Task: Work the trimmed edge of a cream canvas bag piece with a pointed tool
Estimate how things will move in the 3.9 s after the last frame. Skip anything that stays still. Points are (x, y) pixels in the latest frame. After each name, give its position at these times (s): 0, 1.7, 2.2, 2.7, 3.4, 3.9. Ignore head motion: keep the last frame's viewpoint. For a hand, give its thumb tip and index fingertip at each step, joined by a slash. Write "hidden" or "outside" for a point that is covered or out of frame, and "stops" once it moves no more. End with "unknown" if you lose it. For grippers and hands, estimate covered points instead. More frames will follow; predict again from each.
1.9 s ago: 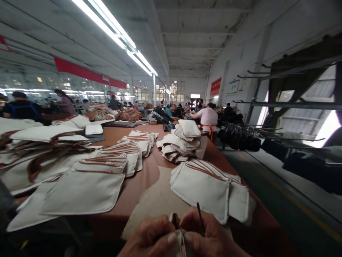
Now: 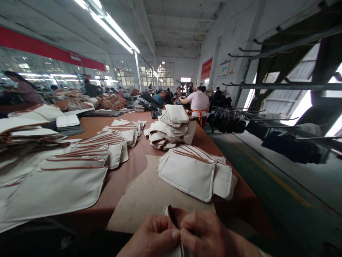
thin dark pointed tool: hidden hidden hidden (191, 198) (194, 204) (195, 205)
cream canvas bag piece with brown trim: (178, 241) hidden hidden (174, 237) (182, 237) (185, 238)

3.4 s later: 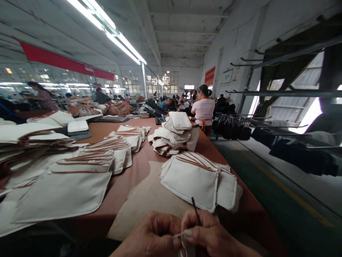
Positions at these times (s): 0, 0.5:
left hand: (188, 244)/(179, 250) (183, 249)/(185, 251)
right hand: (186, 233)/(188, 235) (189, 242)/(187, 239)

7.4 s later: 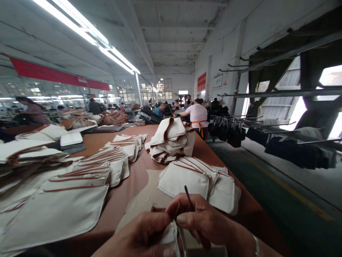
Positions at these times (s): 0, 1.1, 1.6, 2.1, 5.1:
thin dark pointed tool: (190, 201) (200, 220) (198, 217) (196, 215) (204, 209)
cream canvas bag piece with brown trim: (174, 240) outside (188, 253) (195, 254) (196, 240)
right hand: (177, 224)/(167, 217) (189, 233)/(191, 240) (190, 250)/outside (193, 240)/(192, 244) (195, 239)/(187, 224)

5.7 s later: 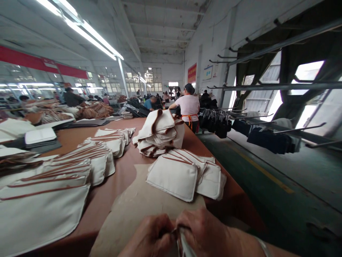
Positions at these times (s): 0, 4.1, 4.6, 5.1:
thin dark pointed tool: hidden (202, 216) (205, 203) (205, 202)
cream canvas bag piece with brown trim: (184, 243) (192, 250) (191, 245) (199, 246)
right hand: (183, 234)/(181, 235) (193, 237)/(198, 250) (195, 206)/(197, 235) (184, 231)/(180, 212)

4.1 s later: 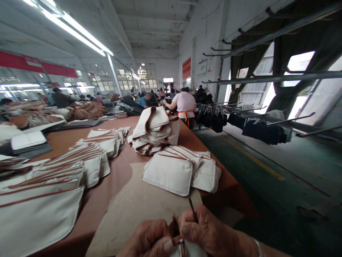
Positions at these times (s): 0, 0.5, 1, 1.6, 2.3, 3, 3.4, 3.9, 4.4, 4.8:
thin dark pointed tool: (193, 211) (196, 198) (197, 197) (198, 196) (185, 214) (188, 202) (186, 208) (189, 208) (188, 207) (189, 212)
cream canvas bag piece with brown trim: (183, 246) (181, 241) (190, 240) (163, 238) (166, 244) (179, 246) (180, 244) (176, 247) (176, 242) (180, 244)
right hand: (183, 232)/(189, 244) (185, 203)/(188, 230) (175, 227)/(172, 208) (184, 218)/(188, 218) (169, 247)/(173, 240) (176, 239)/(173, 232) (175, 248)/(175, 239) (178, 243)/(176, 235) (176, 234)/(175, 231) (178, 231)/(177, 230)

